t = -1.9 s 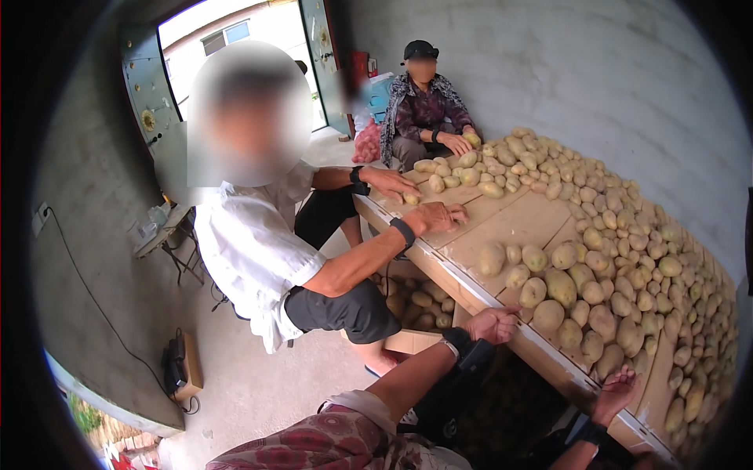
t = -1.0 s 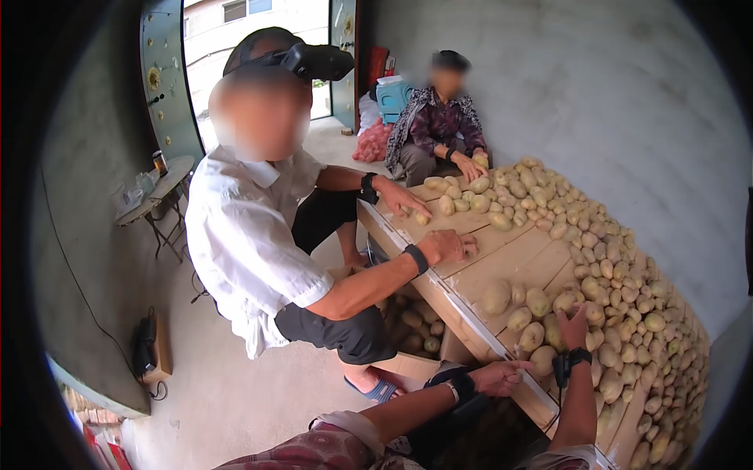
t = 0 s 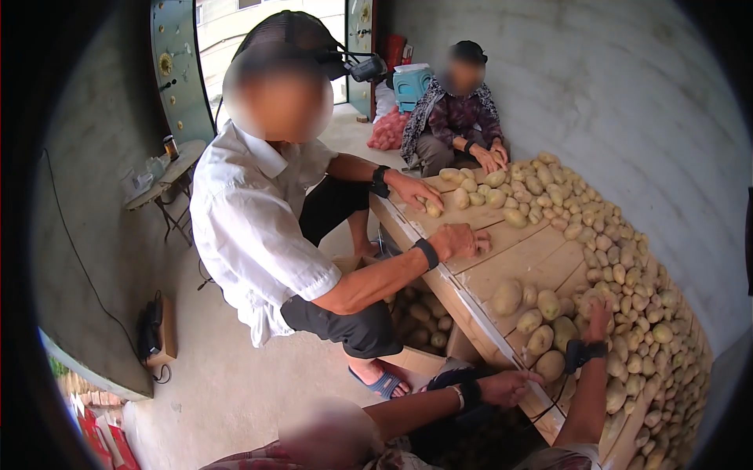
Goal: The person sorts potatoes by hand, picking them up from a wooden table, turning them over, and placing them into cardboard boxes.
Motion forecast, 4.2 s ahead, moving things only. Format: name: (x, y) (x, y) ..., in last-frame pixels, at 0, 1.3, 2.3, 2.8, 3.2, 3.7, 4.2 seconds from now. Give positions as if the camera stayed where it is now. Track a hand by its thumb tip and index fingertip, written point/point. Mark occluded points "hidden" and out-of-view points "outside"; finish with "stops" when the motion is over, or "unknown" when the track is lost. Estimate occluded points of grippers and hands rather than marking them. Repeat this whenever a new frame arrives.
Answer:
large oval tan potato: (595, 302) (528, 413) (528, 411) (525, 414) (521, 411) (529, 411) (535, 407)
left hand: (526, 393)/(544, 381) (536, 410)/(542, 403) (533, 411)/(543, 404) (531, 419)/(536, 413) (531, 400)/(530, 407) (540, 399)/(539, 406) (535, 397)/(540, 404)
right hand: (590, 300)/(600, 293) (550, 406)/(537, 392) (540, 409)/(537, 393) (545, 407)/(534, 394) (543, 405)/(528, 394) (558, 401)/(537, 391) (552, 413)/(548, 400)

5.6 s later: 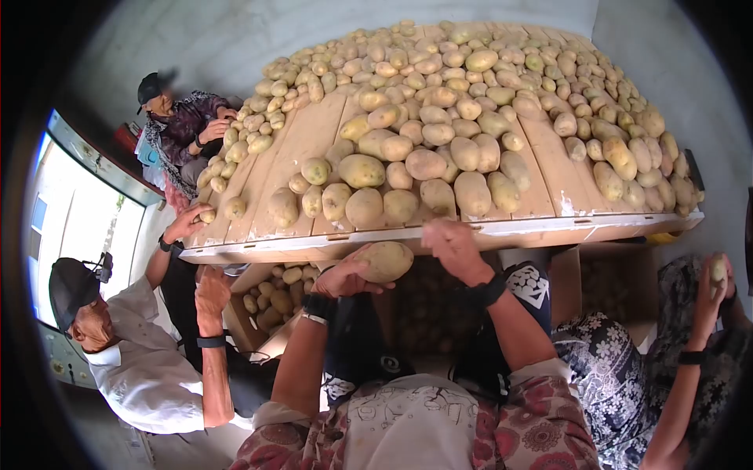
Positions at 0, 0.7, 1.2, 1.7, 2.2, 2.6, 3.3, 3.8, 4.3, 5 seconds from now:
large oval tan potato: (382, 261) (380, 257) (382, 263) (375, 264) (369, 265) (366, 270) (362, 286) (365, 273) (347, 264) (324, 260)
medium oval tan potato: (466, 153) (460, 149) (463, 151) (524, 150) (461, 208) (418, 257) (413, 251) (443, 246) (517, 228) (453, 306)
left hand: (366, 263)/(386, 246) (363, 256)/(386, 245) (368, 254)/(390, 251) (355, 247)/(382, 247) (351, 249)/(380, 251) (359, 267)/(383, 253) (368, 285)/(392, 277) (363, 274)/(386, 262) (324, 244)/(365, 251) (303, 242)/(346, 247)
right hand: (429, 229)/(432, 242) (453, 151)/(459, 132) (459, 162)/(456, 136) (542, 143)/(513, 130) (469, 200)/(446, 194) (414, 248)/(399, 251) (413, 234)/(393, 244) (441, 239)/(432, 230) (536, 204)/(518, 200) (468, 231)/(465, 252)

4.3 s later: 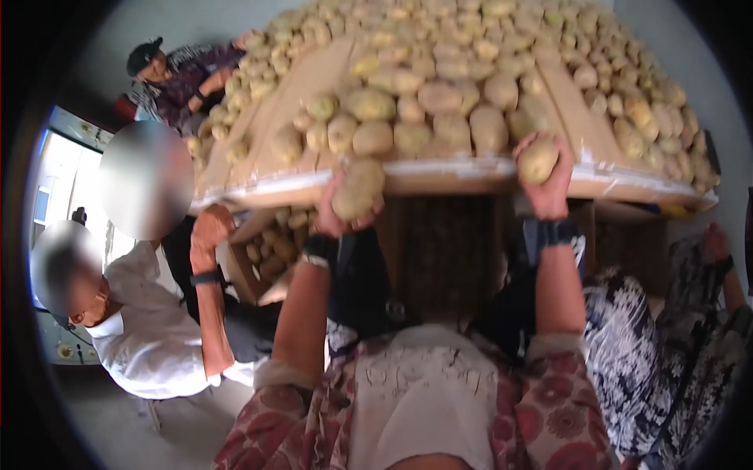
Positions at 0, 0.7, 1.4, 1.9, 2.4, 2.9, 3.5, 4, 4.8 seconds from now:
large oval tan potato: (358, 189) (333, 183) (350, 170) (381, 170) (424, 181) (423, 248) hidden hidden hidden
medium oval tan potato: (538, 161) (470, 237) hidden hidden hidden hidden hidden hidden hidden
left hand: (333, 170)/(377, 178) (311, 166)/(357, 171) (322, 158)/(362, 158) (360, 171)/(387, 160) (360, 168)/(398, 162) (355, 166)/(386, 155) (360, 177)/(382, 164) (369, 183)/(388, 170) (374, 184)/(394, 172)
right hand: (557, 137)/(540, 132) (488, 156)/(485, 179) (511, 133)/(497, 143) (409, 192)/(408, 160) (418, 169)/(415, 155) (422, 202)/(422, 194) unknown

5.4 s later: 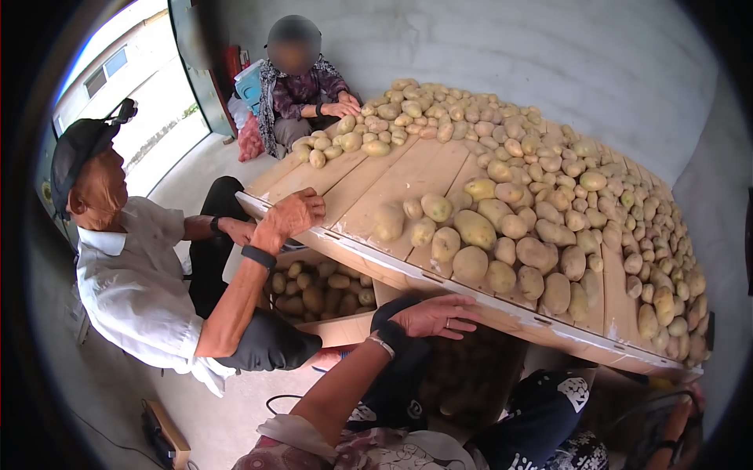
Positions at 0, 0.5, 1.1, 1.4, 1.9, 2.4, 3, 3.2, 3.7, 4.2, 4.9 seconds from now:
flat oblong greenish-tan potato: (591, 289) (591, 289) (591, 289) (591, 289) (591, 289) (591, 289) (592, 285) (591, 284) (603, 288) (619, 304) (522, 335)
left hand: (462, 307)/(475, 302) (464, 308)/(476, 302) (463, 308)/(476, 302) (463, 308)/(475, 302) (466, 309)/(477, 304) (465, 311)/(478, 304) (479, 311)/(490, 303) (476, 314)/(486, 306) (478, 312)/(487, 304) (474, 310)/(485, 303) (484, 327)/(494, 321)
right hand: (680, 404)/(687, 392) (634, 449)/(634, 431) (617, 441)/(624, 422) (622, 439)/(625, 419) (610, 442)/(616, 422) (631, 308)/(624, 300) (592, 287)/(605, 284) (588, 286)/(605, 284) (600, 290)/(617, 288) (636, 298)/(622, 285) (549, 319)/(524, 311)

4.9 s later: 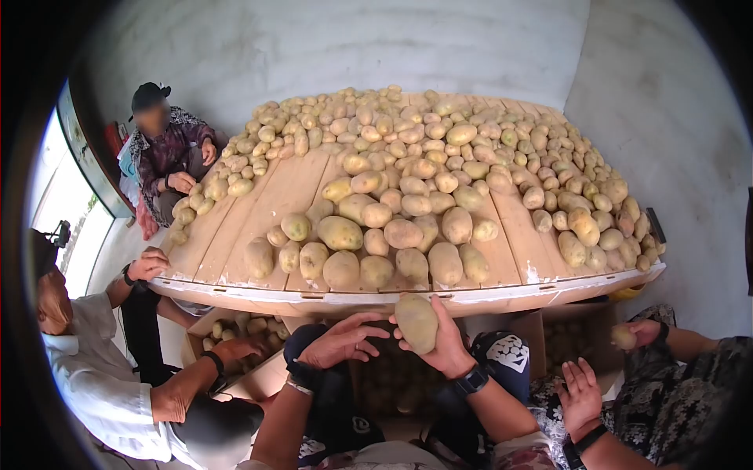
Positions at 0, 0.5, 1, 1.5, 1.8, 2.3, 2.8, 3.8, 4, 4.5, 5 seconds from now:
flat oblong greenish-tan potato: (415, 322) (380, 331) (368, 324) (374, 325) (373, 326) (376, 326) (385, 333) hidden hidden hidden hidden
oblong pale yellow potato: (474, 263) (474, 263) (474, 263) (474, 263) (474, 263) (474, 263) (474, 263) (474, 263) (474, 263) (472, 260) (488, 278)
right hand: (433, 298)/(402, 300) (408, 314)/(393, 301) (394, 323)/(380, 335) (398, 321)/(392, 316) (395, 328)/(391, 316) (401, 330)/(395, 315) (396, 336)/(388, 319) (431, 301)/(427, 302) (494, 271)/(496, 265) (468, 275)/(469, 248) (511, 269)/(492, 258)

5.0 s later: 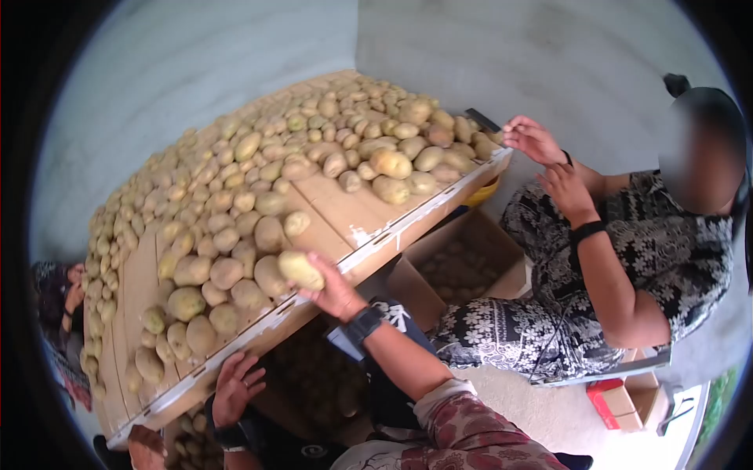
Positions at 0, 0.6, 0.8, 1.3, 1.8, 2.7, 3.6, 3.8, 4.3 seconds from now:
oblong pale yellow potato: (301, 270) (253, 384) (256, 381) (254, 369) (265, 378) (267, 376) (265, 375) (250, 378) (237, 374)
left hand: (235, 381)/(241, 353) (236, 379)/(250, 365) (248, 384)/(259, 370) (249, 380)/(239, 358) (265, 386)/(269, 379) (273, 388)/(270, 373) (268, 389)/(265, 367) (247, 378)/(253, 367) (222, 369)/(239, 367)
right hand: (312, 251)/(294, 251) (249, 375)/(251, 369) (249, 372)/(252, 364) (251, 361)/(248, 349) (264, 374)/(259, 358) (270, 379)/(270, 361) (266, 372)/(268, 360) (271, 329)/(274, 328) (325, 251)/(318, 258)

